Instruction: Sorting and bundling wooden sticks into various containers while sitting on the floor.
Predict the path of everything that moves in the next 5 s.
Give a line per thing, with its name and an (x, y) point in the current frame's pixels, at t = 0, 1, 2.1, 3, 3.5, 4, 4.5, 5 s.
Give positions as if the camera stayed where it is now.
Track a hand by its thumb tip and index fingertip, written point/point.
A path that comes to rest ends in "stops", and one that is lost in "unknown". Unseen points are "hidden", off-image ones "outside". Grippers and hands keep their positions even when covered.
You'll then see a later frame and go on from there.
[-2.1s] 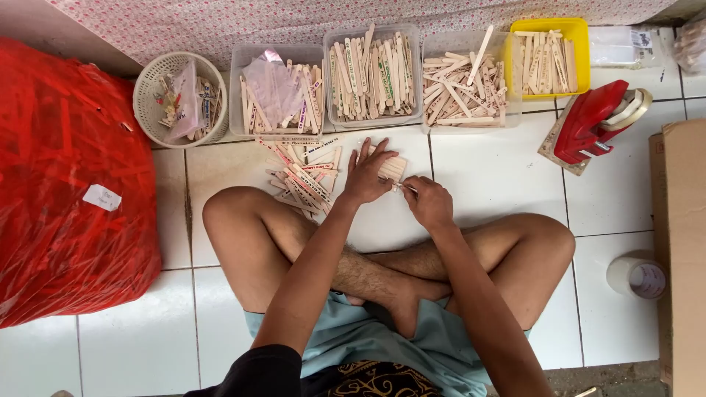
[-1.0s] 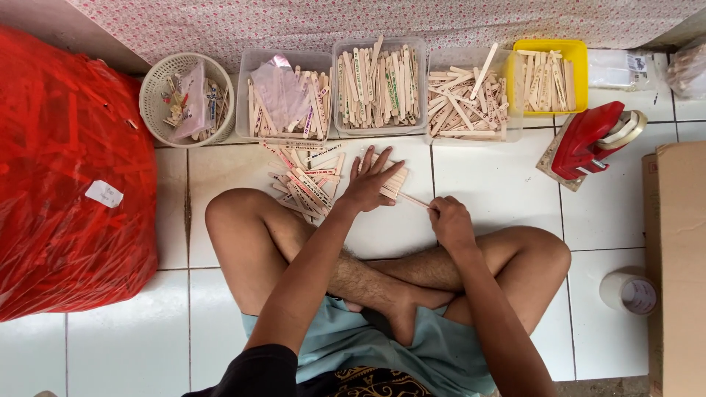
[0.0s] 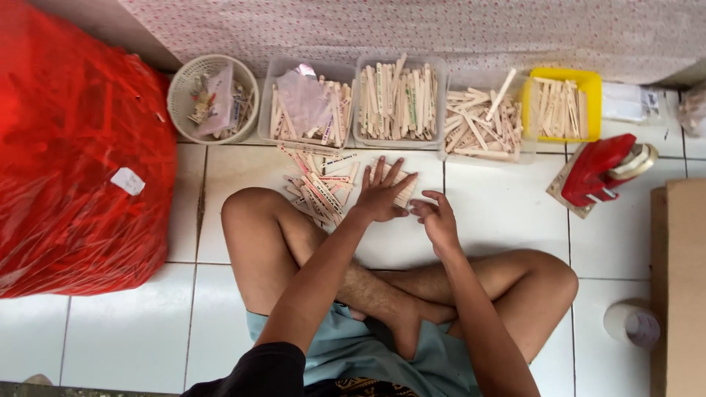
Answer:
clear packet of wooden sticks: (402, 193) (409, 194) (383, 186) (400, 195) (398, 188) stops
left hand: (407, 213)/(415, 175) (347, 193)/(351, 184) (411, 179)/(418, 175) (401, 191)/(404, 170) (405, 199)/(407, 174) (402, 204)/(402, 165) stops
right hand: (421, 207)/(422, 192) (350, 184)/(348, 175) (426, 206)/(412, 204) (428, 212)/(429, 215) (414, 215)/(413, 208) stops

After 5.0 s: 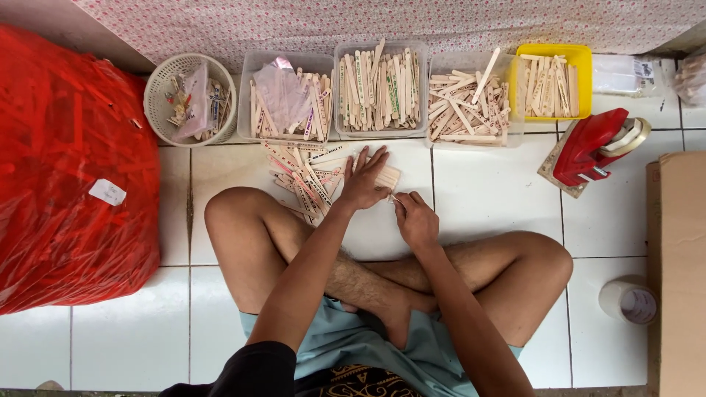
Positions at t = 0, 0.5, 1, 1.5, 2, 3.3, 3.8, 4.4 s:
printed wooden stick: (397, 201) (400, 199) (401, 196) (397, 196) (398, 200) (390, 201) (396, 197) (416, 195)
left hand: (389, 192)/(387, 154) (388, 193)/(387, 155) (388, 194)/(390, 158) (387, 193)/(390, 159) (387, 193)/(389, 159) (384, 192)/(392, 167) stops
right hand: (398, 203)/(396, 200) (398, 200)/(398, 198) (401, 199)/(398, 197) (400, 202)/(399, 201) (401, 199)/(397, 199) (389, 203)/(389, 204) (396, 201)/(398, 200) (414, 197)/(414, 196)

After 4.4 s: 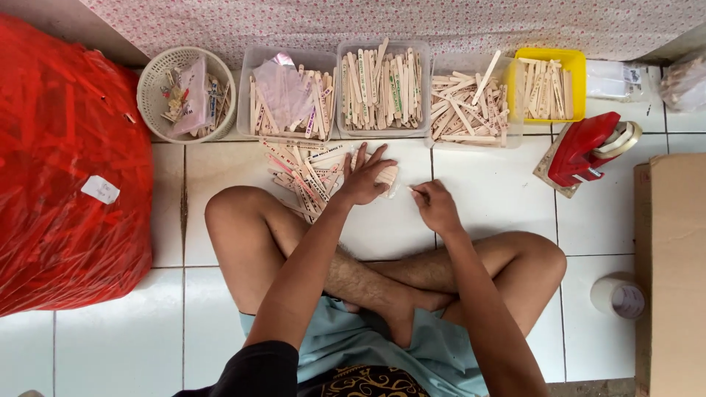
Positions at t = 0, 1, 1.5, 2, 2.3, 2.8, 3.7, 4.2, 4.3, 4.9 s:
printed wooden stick: (416, 191) (427, 194) (406, 194) (412, 189) (403, 192) (401, 191) (394, 187) stops
right hand: (414, 193)/(414, 192) (419, 190)/(422, 189) (401, 192)/(400, 190) (405, 184)/(407, 182) (397, 193)/(397, 190) (399, 191)/(397, 189) (395, 190)/(392, 187) stops

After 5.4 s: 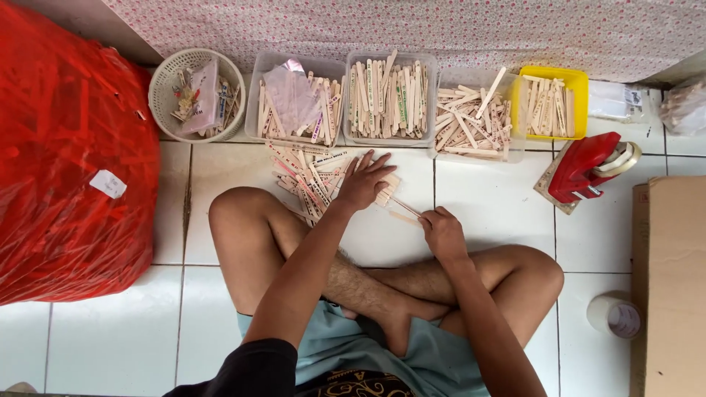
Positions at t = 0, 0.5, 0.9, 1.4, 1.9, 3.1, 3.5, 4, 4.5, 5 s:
clear packet of wooden sticks: (384, 187) (382, 187) (385, 186) (384, 191) (409, 199) (392, 226) (405, 207) (415, 203) (412, 167) (406, 159)
printed wooden stick: (406, 206) (391, 198) hidden hidden hidden hidden hidden hidden hidden hidden
left hand: (386, 184)/(395, 168) (385, 185)/(394, 169) (385, 184)/(394, 168) (371, 210)/(390, 173) (407, 200)/(408, 194) (407, 191)/(406, 198) (385, 166)/(396, 165) (406, 187)/(405, 173) (394, 166)/(400, 161) (391, 155)/(395, 152)
right hand: (421, 220)/(422, 220) (393, 197)/(391, 199) (397, 201)/(394, 185) (421, 200)/(423, 192) (412, 202)/(411, 198) (414, 203)/(414, 214) (420, 201)/(437, 191) (433, 197)/(448, 188) (425, 173)/(430, 170) (424, 161)/(426, 156)

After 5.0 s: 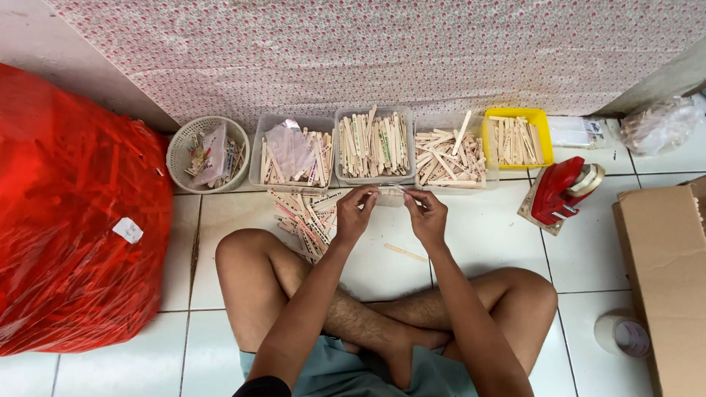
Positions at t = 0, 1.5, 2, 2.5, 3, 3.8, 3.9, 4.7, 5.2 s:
clear packet of wooden sticks: (389, 195) (388, 196) (394, 199) (408, 211) (410, 214) (418, 213) (423, 214) (423, 220) (422, 215)
left hand: (375, 193)/(379, 189) (378, 196)/(380, 186) (389, 202)/(394, 197) (406, 214)/(410, 208) (405, 218)/(409, 213) (416, 215)/(421, 209) (417, 218)/(422, 211) (416, 222)/(420, 219) (414, 219)/(417, 215)
right hand: (406, 196)/(407, 192) (401, 202)/(404, 198) (468, 198)/(470, 199) (569, 199)/(566, 206) (561, 221)/(550, 224) (434, 226)/(433, 225) (425, 223)/(424, 222) (424, 223)/(424, 225) (429, 234)/(443, 213)

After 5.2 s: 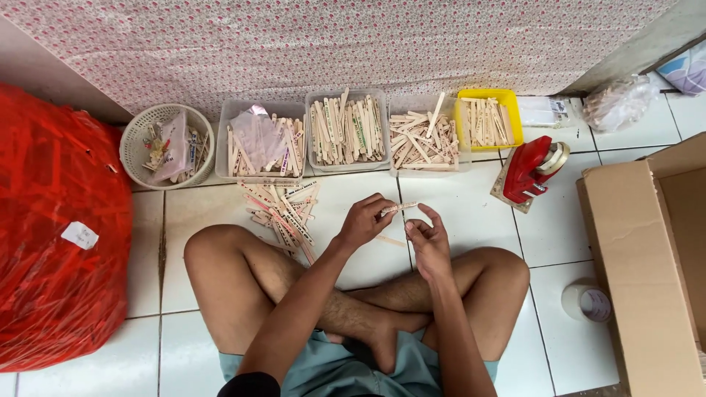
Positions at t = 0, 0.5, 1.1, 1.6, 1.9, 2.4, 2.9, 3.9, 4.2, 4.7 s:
clear packet of wooden sticks: (399, 207) (404, 211) (399, 209) (403, 215) (397, 207) (394, 223) (387, 217) (389, 206) stops
left hand: (392, 212)/(395, 208) (394, 215)/(396, 212) (394, 214)/(395, 210) (397, 218)/(403, 211) (392, 203)/(397, 200) (393, 218)/(397, 217) (382, 202)/(364, 194) (375, 197)/(380, 195) (377, 201)/(377, 196) (376, 206)/(384, 203)
right hand: (407, 227)/(420, 205) (405, 215)/(422, 209) (401, 208)/(413, 200) (404, 217)/(406, 202) (396, 221)/(409, 206) (404, 217)/(407, 197) (406, 209)/(414, 203) (406, 201)/(408, 197) (406, 202)/(414, 194) (407, 209)/(404, 204)

